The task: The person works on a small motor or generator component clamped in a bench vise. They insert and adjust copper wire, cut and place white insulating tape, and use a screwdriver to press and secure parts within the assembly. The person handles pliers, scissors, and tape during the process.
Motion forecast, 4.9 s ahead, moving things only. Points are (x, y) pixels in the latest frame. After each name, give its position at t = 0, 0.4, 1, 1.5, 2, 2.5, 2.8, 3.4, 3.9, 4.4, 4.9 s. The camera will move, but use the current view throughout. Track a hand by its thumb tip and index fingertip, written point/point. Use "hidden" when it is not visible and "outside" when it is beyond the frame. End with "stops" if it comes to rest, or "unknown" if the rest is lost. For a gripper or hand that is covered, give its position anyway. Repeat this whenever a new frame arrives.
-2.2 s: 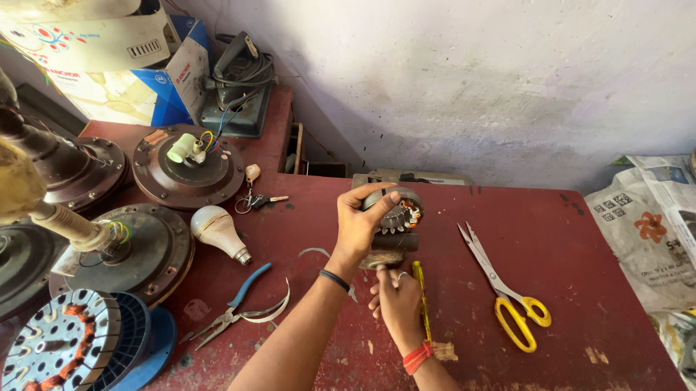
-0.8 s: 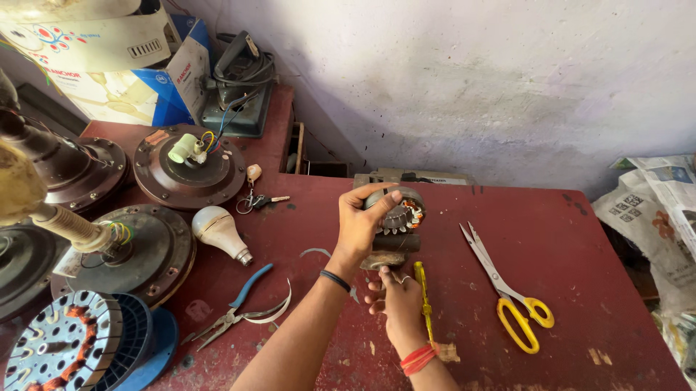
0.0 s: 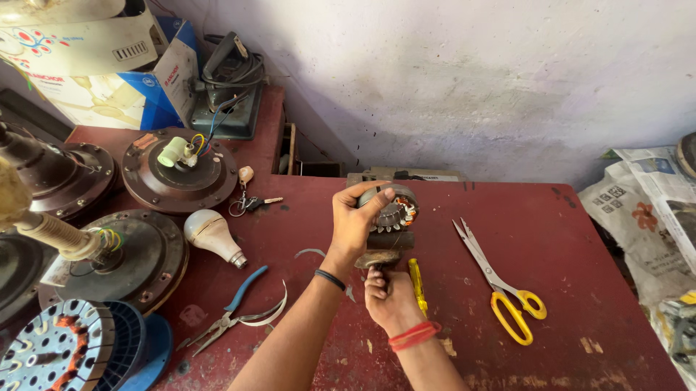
yellow-handled screwdriver: (421, 303) (421, 303) (421, 303) (425, 300) (447, 237) (445, 240) (437, 263) (439, 269) (495, 292) (329, 321) (281, 324)
right hand: (381, 265)/(374, 264) (391, 265)/(380, 267) (389, 272)/(379, 276) (424, 271)/(436, 247) (459, 241)/(488, 218) (446, 247)/(477, 233) (440, 273)/(464, 275) (448, 281)/(454, 266) (486, 301)/(493, 286) (339, 344)/(327, 330) (305, 341)/(292, 323)

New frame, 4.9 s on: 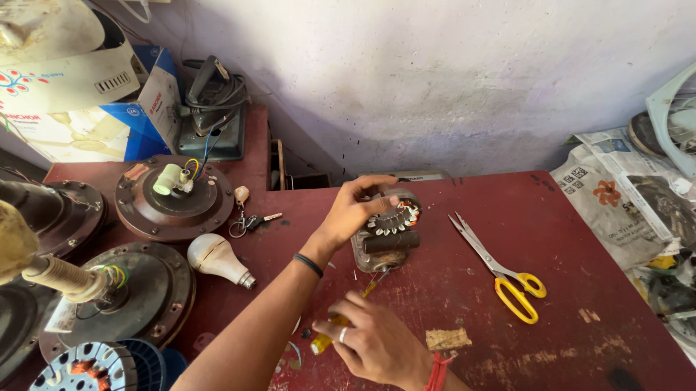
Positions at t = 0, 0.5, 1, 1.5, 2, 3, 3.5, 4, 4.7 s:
yellow-handled screwdriver: (350, 312) outside (373, 369) (376, 386) (348, 303) (340, 291) (328, 269) (332, 263) (386, 247)
left hand: (396, 202)/(396, 183) (398, 198)/(400, 188) (397, 195)/(399, 189) (397, 195)/(401, 190) (400, 199)/(408, 190) (402, 200)/(412, 191) stops
right hand: (335, 341)/(319, 326) outside/(330, 387) outside/(401, 390) (392, 387)/(388, 374) (300, 368)/(309, 341) (300, 324)/(310, 306) (304, 281)/(314, 268) (318, 266)/(328, 257) (373, 241)/(397, 233)

